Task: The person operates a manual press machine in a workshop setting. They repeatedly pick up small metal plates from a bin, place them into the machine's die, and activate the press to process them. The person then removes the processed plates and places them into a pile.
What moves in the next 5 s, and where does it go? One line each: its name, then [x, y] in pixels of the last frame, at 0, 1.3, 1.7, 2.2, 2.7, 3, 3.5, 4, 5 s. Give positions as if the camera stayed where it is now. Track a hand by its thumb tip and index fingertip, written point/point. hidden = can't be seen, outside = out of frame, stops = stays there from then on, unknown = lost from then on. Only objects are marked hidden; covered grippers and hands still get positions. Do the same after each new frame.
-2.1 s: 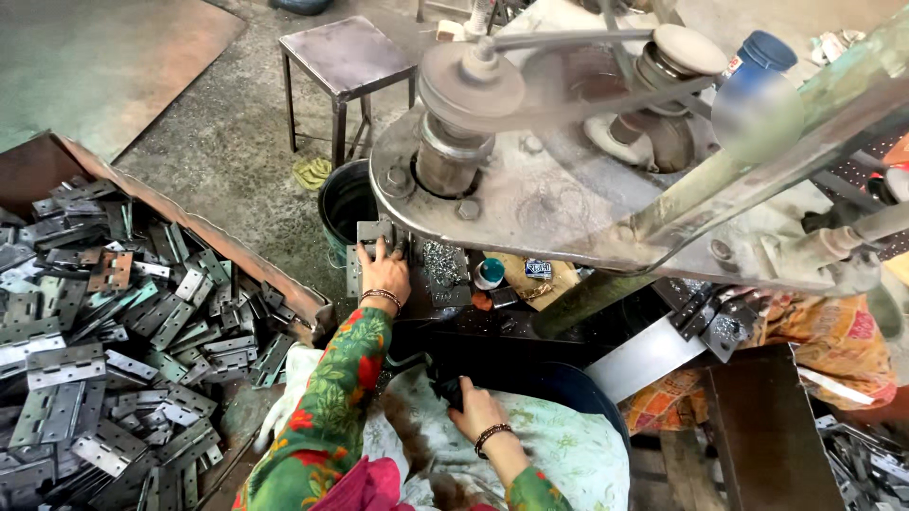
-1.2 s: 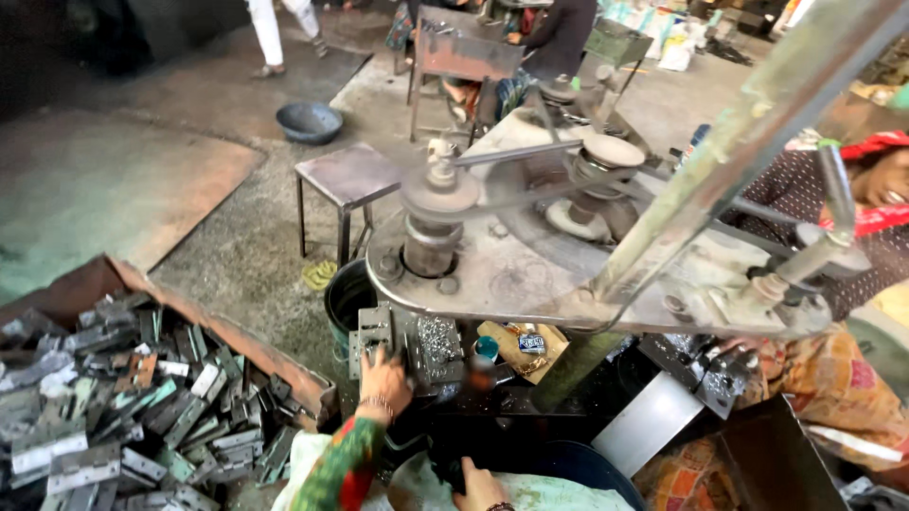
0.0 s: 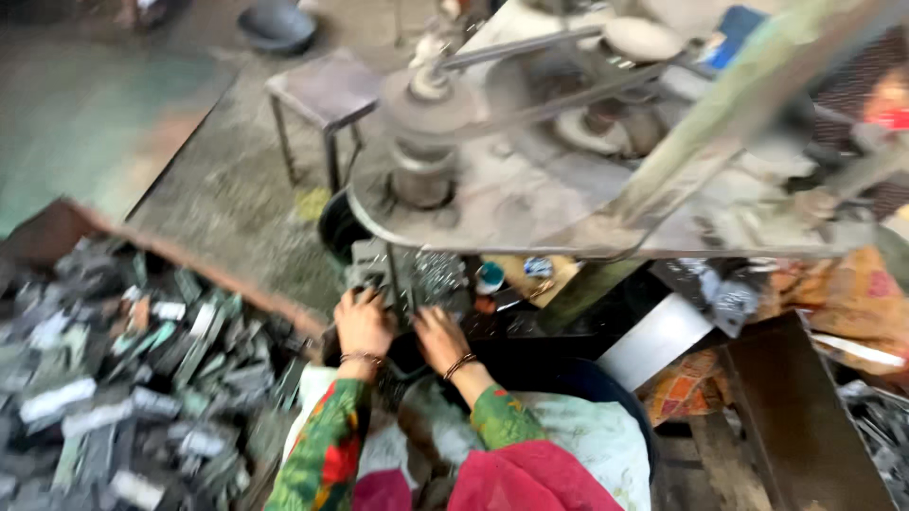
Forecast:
left hand: [387, 319]/[381, 296] [406, 311]/[402, 313] [406, 308]/[403, 310] [406, 312]/[403, 317] [407, 316]/[405, 320] [406, 319]/[403, 320] [404, 317]/[401, 320] [400, 306]/[398, 304] [405, 297]/[402, 292]
right hand: [422, 338]/[413, 314] [461, 426]/[471, 391] [457, 423]/[469, 395] [454, 432]/[466, 403] [458, 427]/[468, 394] [452, 434]/[466, 405] [458, 427]/[466, 395] [463, 424]/[472, 390] [458, 431]/[470, 400]

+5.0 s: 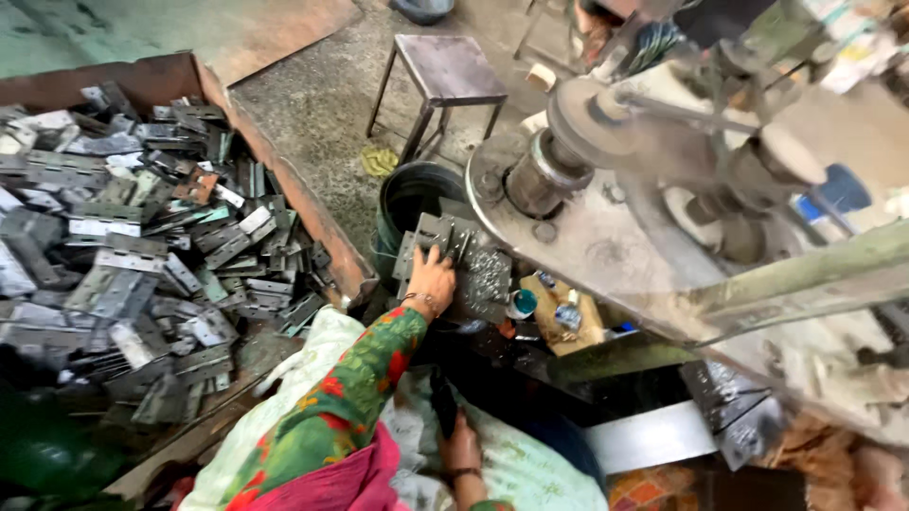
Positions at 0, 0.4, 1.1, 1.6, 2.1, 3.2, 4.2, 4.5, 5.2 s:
steel hinge plate: hidden hidden hidden [261, 313] [360, 253] [408, 257] [412, 254] stops
black press lever handle: [445, 406] [473, 400] [490, 388] [480, 393] [470, 398] [456, 392] [443, 400] [448, 399] [453, 393]
left hand: [445, 280]/[442, 274] [413, 288]/[414, 272] [270, 358]/[273, 346] [287, 327]/[286, 322] [370, 263]/[361, 237] [437, 294]/[435, 295] [442, 293]/[439, 291] [442, 286]/[444, 278] [442, 274]/[443, 267]
right hand: [435, 425]/[456, 400] [462, 410]/[479, 386] [474, 403]/[496, 368] [464, 400]/[484, 370] [461, 412]/[477, 384] [443, 409]/[466, 398] [436, 421]/[456, 397] [445, 416]/[462, 400] [444, 411]/[461, 393]

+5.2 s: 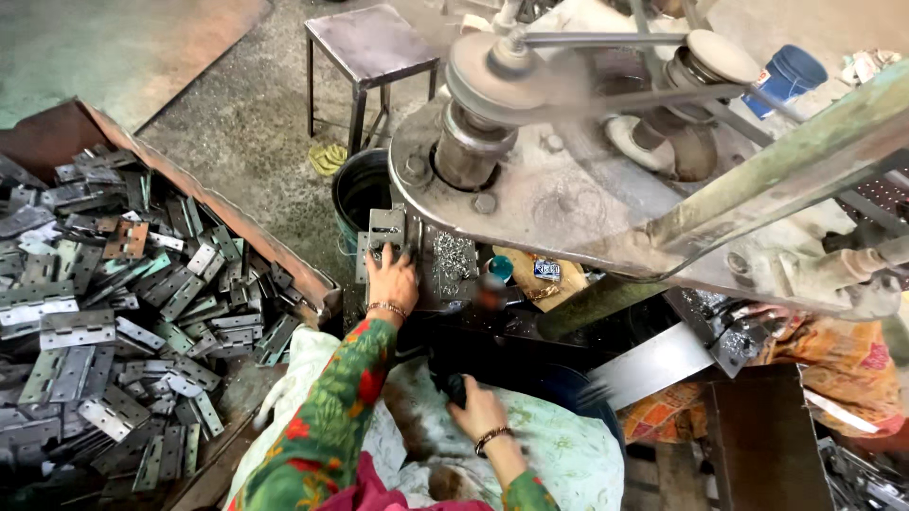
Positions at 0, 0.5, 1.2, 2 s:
steel hinge plate: [376, 258] [377, 263] [383, 309] [382, 256]
left hand: [411, 275]/[411, 266] [415, 271]/[414, 263] [410, 326]/[412, 311] [400, 299]/[399, 279]
right hand: [449, 407]/[463, 386] [443, 416]/[461, 384] [452, 412]/[466, 387] [443, 316]/[445, 294]

